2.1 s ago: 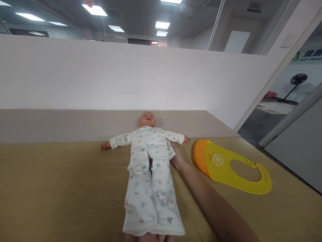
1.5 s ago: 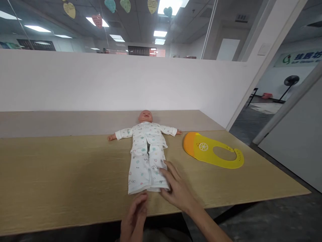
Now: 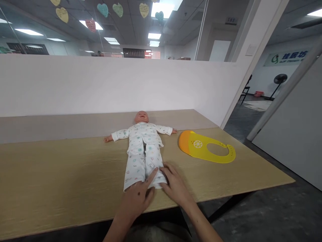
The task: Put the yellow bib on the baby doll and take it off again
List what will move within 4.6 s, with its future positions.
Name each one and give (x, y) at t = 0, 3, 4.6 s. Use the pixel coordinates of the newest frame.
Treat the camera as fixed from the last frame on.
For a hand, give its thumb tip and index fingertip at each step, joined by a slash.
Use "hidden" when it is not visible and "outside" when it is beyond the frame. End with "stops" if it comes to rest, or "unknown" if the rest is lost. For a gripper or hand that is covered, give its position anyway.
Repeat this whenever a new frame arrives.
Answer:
yellow bib with orange pocket: (202, 146) (164, 165) (143, 138)
right hand: (164, 183)/(159, 170) (183, 132)/(172, 117) (150, 117)/(149, 117)

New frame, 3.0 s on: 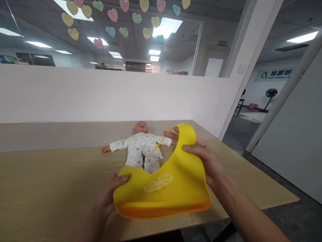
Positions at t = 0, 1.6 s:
yellow bib with orange pocket: (164, 180) (142, 143)
right hand: (184, 148)/(173, 132) (149, 128)/(148, 128)

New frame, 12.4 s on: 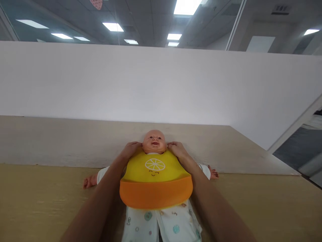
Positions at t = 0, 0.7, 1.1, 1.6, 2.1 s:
left hand: (143, 146)/(144, 148) (138, 149)/(139, 147) (118, 183)/(123, 174) (111, 196)/(118, 184) outside/(127, 231)
right hand: (168, 148)/(166, 149) (171, 154)/(170, 150) (196, 181)/(191, 171) (200, 193)/(193, 180) outside/(184, 215)

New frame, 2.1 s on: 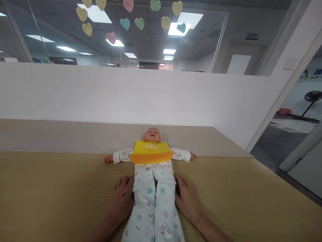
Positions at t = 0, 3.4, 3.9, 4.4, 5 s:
right hand: (175, 190)/(171, 176) (183, 171)/(182, 164) (183, 169)/(180, 164) unknown

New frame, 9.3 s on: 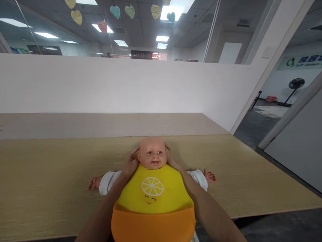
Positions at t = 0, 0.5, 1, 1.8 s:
yellow bib with orange pocket: (152, 196) (152, 194) (153, 192) (152, 189)
left hand: (144, 156)/(145, 149) (141, 158)/(143, 152) (139, 160)/(144, 155) (144, 153)/(139, 138)

